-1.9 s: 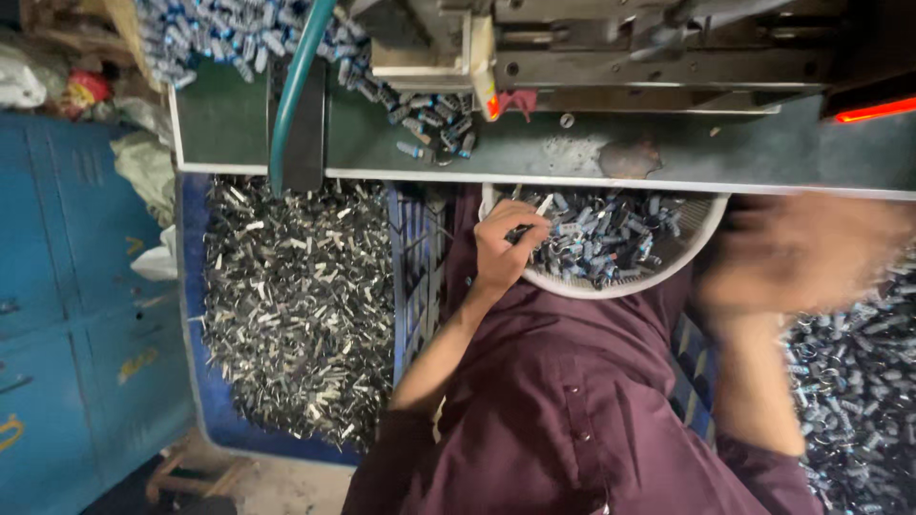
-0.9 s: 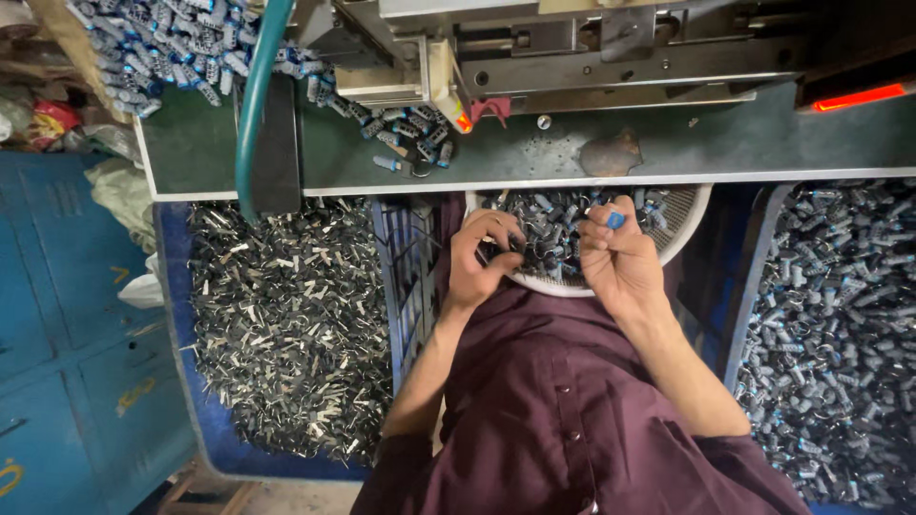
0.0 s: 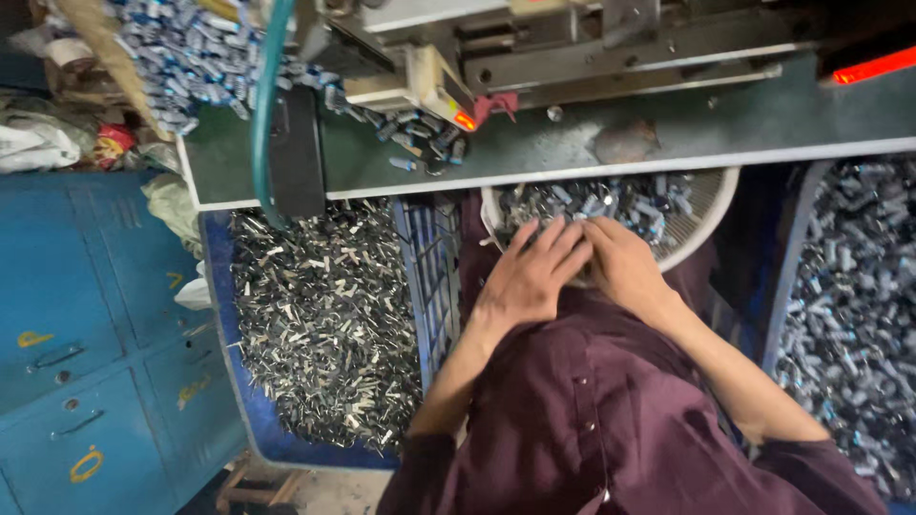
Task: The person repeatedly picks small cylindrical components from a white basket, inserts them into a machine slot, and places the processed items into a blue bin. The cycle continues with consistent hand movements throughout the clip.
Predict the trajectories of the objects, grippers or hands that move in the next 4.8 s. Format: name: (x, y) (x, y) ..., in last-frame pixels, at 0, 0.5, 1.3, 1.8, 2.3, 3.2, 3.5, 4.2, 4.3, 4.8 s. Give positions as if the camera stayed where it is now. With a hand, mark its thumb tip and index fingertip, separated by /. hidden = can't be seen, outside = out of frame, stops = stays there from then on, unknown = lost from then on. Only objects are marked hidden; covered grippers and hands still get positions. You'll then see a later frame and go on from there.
bunch of black and silver strips: (536, 242) (547, 240) (544, 215) (536, 207) (534, 210) (542, 216) (538, 231) (516, 216) (515, 212) (510, 209)
blue-grey cylindrical component: hidden (576, 227) (653, 154) hidden hidden hidden hidden hidden hidden hidden
blue-grey cylindrical component: hidden hidden hidden hidden hidden (564, 210) (571, 209) (625, 9) (620, 4) hidden
left hand: (555, 273)/(573, 249) (563, 234)/(556, 223) (556, 214)/(554, 204) (551, 207)/(547, 193) (549, 209)/(544, 196) (554, 223)/(546, 202) (558, 227)/(552, 215) (536, 214)/(527, 193) (536, 211)/(525, 191) (535, 204)/(520, 190)
right hand: (585, 250)/(576, 223) (586, 233)/(592, 213) (665, 140)/(688, 131) (667, 59)/(652, 18) outside (567, 217)/(562, 200) (568, 205)/(572, 189) (667, 23)/outside outside outside

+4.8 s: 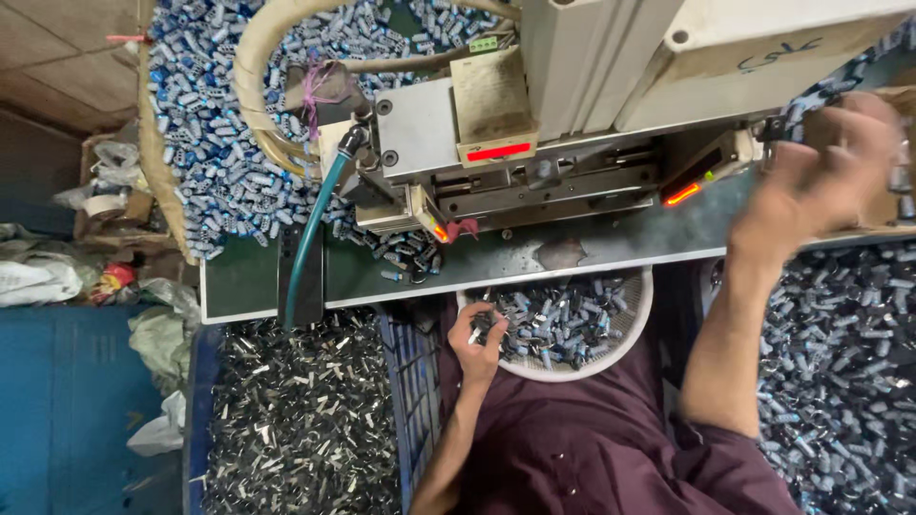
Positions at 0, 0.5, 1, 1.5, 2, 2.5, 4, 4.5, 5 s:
bunch of black and silver strips: (482, 325) (480, 327) (478, 317) (473, 325) (477, 319) (508, 338) (513, 336) (503, 341) (503, 354)
left hand: (503, 319)/(490, 308) (503, 318)/(490, 306) (497, 309)/(485, 299) (489, 313)/(479, 303) (464, 315)/(470, 306) (520, 340)/(509, 321) (522, 346)/(518, 322) (518, 342)/(511, 326) (511, 348)/(509, 336)
right hand: (758, 166)/(794, 138) (735, 198)/(758, 168) (631, 284)/(643, 273) (527, 350)/(522, 308) (539, 334)/(535, 311) (547, 328)/(537, 316) (643, 236)/(634, 225) (761, 233)/(751, 218) (528, 354)/(542, 326)

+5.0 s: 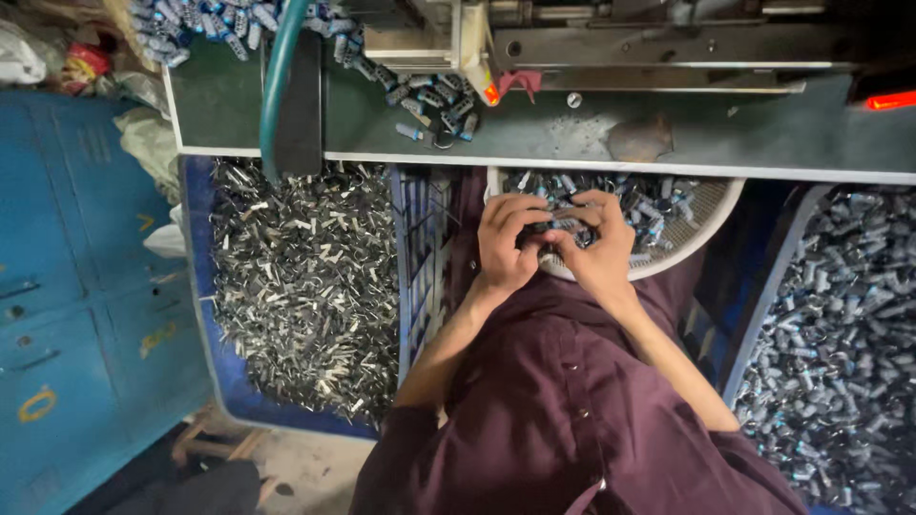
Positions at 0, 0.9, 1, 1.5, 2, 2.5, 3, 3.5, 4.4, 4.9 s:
bunch of black and silver strips: (531, 233) (523, 241) (534, 239) (541, 256) (490, 315) hidden hidden hidden hidden hidden
blue-grey cylindrical component: (567, 215) (639, 207) (634, 208) hidden hidden hidden hidden hidden hidden hidden
blue-grey cylindrical component: hidden hidden hidden hidden hidden hidden (595, 235) (627, 199) hidden hidden
left hand: (541, 227)/(544, 214) (543, 238)/(529, 226) (546, 240)/(532, 229) (501, 232)/(502, 226) (390, 319)/(385, 303) (395, 283)/(386, 273) (584, 252)/(576, 232) (505, 234)/(510, 225) (489, 234)/(506, 245) (507, 202)/(516, 222)
right hand: (557, 233)/(581, 205) (632, 216)/(666, 196) (632, 213)/(663, 198) (554, 281)/(563, 224) (532, 319)/(515, 282) (545, 198)/(541, 185) (596, 237)/(613, 223) (621, 205)/(654, 181) (886, 127)/(908, 90) outside

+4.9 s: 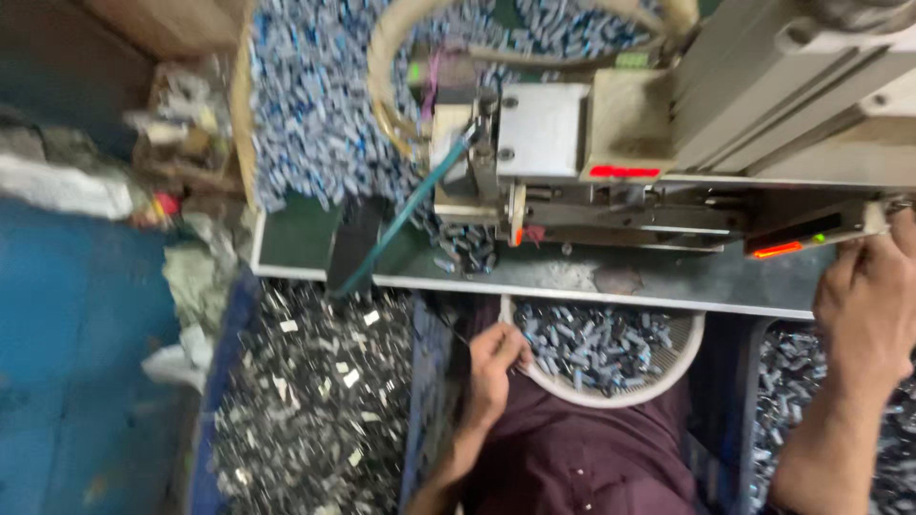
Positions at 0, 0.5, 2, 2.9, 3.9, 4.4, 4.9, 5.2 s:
blue-grey cylindrical component: hidden (537, 343) (577, 323) (627, 196) hidden hidden hidden hidden
left hand: (513, 336)/(520, 354) (529, 343)/(530, 351) (486, 365)/(458, 374) (530, 323)/(496, 288) (497, 325)/(486, 322) (559, 366)/(585, 366) (568, 354)/(565, 337) (563, 357)/(558, 348)
right hand: (850, 250)/(850, 251) (541, 349)/(540, 326) (564, 334)/(581, 323) (642, 169)/(638, 164) (845, 247)/(848, 229) (596, 352)/(590, 329) (588, 339)/(594, 330) (595, 323)/(617, 323)

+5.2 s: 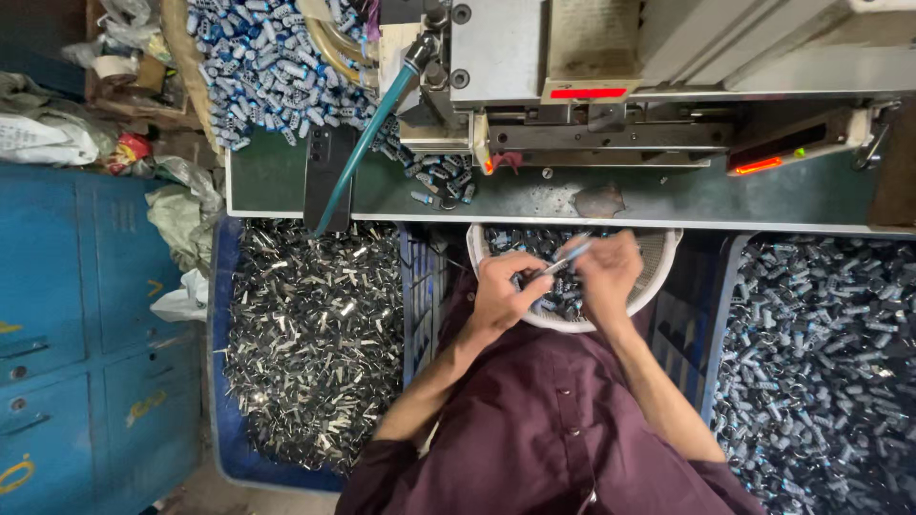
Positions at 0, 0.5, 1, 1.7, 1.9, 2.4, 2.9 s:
blue-grey cylindrical component: hidden hidden hidden (545, 269) (559, 259) (601, 212) hidden
few black and silver strips: (528, 278) (522, 289) (509, 274) (519, 274) (522, 273) (379, 301) hidden
left hand: (547, 279)/(543, 271) (523, 259)/(536, 278) (517, 258)/(521, 276) (546, 270)/(542, 266) (543, 269)/(540, 263) (377, 313)/(384, 285) (506, 286)/(494, 265)
right hand: (580, 243)/(601, 242) (637, 120)/(629, 119) (844, 166)/(866, 147) (561, 269)/(562, 257) (559, 265)/(574, 253) (603, 208)/(629, 207) (631, 96)/(615, 99)

